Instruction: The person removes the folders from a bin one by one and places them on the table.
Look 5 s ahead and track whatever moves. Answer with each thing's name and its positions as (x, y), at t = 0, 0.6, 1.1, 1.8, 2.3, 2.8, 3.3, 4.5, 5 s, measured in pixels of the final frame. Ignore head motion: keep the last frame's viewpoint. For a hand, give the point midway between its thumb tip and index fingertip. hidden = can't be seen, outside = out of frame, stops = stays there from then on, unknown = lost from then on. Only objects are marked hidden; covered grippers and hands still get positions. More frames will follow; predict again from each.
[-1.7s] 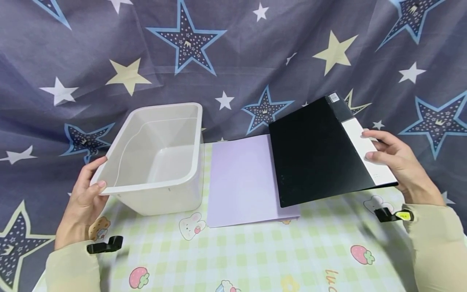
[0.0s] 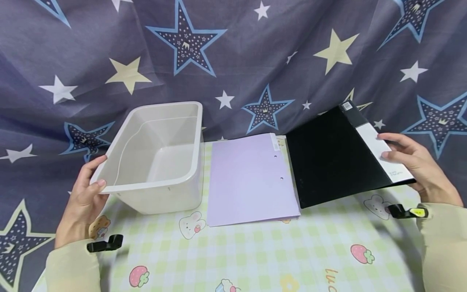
black folder: (344, 157) (340, 163) (339, 162) (338, 164) (338, 165) (336, 167) (336, 168) stops
right hand: (370, 146) (365, 150) (365, 151) (363, 155) (361, 158) (361, 160) (359, 162) (356, 168) (355, 169)

